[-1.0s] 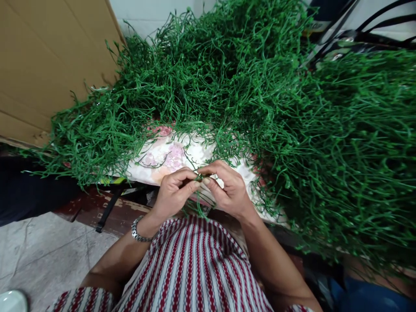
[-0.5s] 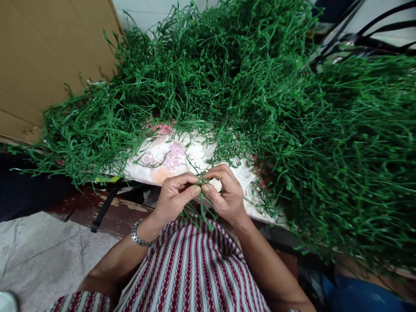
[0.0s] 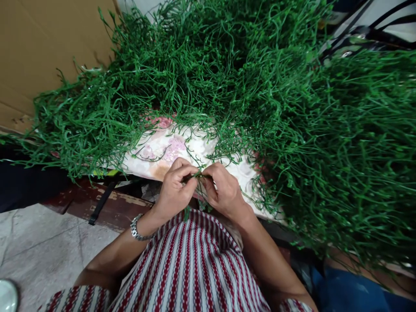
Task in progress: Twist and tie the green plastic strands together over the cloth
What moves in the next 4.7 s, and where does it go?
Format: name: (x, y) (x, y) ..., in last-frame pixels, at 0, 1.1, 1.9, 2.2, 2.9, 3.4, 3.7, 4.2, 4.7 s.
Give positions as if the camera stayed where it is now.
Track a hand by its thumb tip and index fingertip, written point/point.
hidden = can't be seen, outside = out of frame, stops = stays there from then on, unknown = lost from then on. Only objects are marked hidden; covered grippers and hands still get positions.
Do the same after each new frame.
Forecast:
green plastic strand sprig: (198, 180) (181, 197) (194, 182) (198, 180) (189, 197) (191, 197) (197, 194) (196, 191) (196, 189)
left hand: (194, 179)/(200, 177) (189, 190)/(188, 194) (191, 181)/(196, 182) (195, 184)/(196, 184) (190, 167)/(186, 171) (195, 173)/(189, 173) (201, 169)/(194, 170) (207, 167)/(198, 172) (205, 175)/(198, 169)
right hand: (205, 179)/(201, 178) (225, 189)/(219, 198) (194, 184)/(196, 186) (197, 184)/(197, 187) (192, 181)/(192, 188) (194, 183)/(196, 189) (199, 180)/(201, 189) (201, 183)/(210, 191) (200, 177)/(203, 188)

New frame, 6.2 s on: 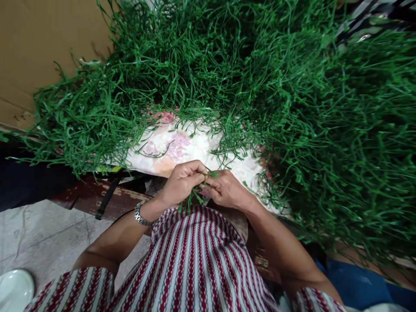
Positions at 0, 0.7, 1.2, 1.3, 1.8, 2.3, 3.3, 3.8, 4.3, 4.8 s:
green plastic strand sprig: (197, 191) (190, 179) (212, 176) (214, 180) (214, 191) (220, 191) (209, 202) (215, 208) (184, 185) (210, 187)
small bunch of green plastic tips: hidden (222, 169) (239, 180) (240, 182) (253, 180) (242, 186) (229, 191) (226, 207) (293, 213) (229, 182)
left hand: (208, 176)/(205, 180) (182, 149)/(179, 155) (176, 155)/(179, 144) (193, 174)/(211, 170) (209, 180)/(214, 185) (219, 183)/(221, 190) (212, 186)/(209, 195) (204, 201)/(199, 212) (186, 193)/(186, 205) (212, 178)/(218, 178)
right hand: (205, 184)/(207, 191) (215, 168)/(210, 169) (227, 178)/(225, 180) (226, 180)/(225, 182) (233, 181)/(229, 169) (226, 185)/(225, 185) (217, 193)/(216, 192) (220, 210)/(227, 216) (262, 212)/(261, 221) (215, 184)/(214, 179)

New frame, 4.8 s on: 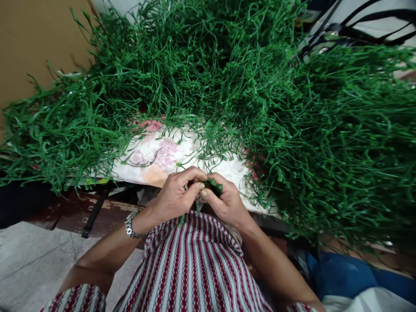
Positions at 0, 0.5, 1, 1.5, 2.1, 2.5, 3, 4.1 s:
green plastic strand sprig: (197, 192) (201, 203) (199, 189) (196, 202) (180, 196) (197, 195) (206, 203) (206, 211)
small bunch of green plastic tips: (215, 185) (212, 200) (230, 190) (213, 188) (213, 197) (228, 187) (223, 194) hidden
left hand: (199, 183)/(204, 182) (195, 194)/(191, 203) (195, 186)/(191, 197) (205, 183)/(209, 189) (196, 167)/(191, 177) (215, 172)/(214, 177) (215, 178)/(230, 168) (192, 201)/(195, 211)
right hand: (201, 189)/(201, 184) (207, 198)/(209, 206) (221, 188)/(217, 189) (198, 193)/(201, 190) (201, 201)/(198, 207) (216, 185)/(212, 188) (208, 194)/(207, 196) (218, 207)/(211, 211)

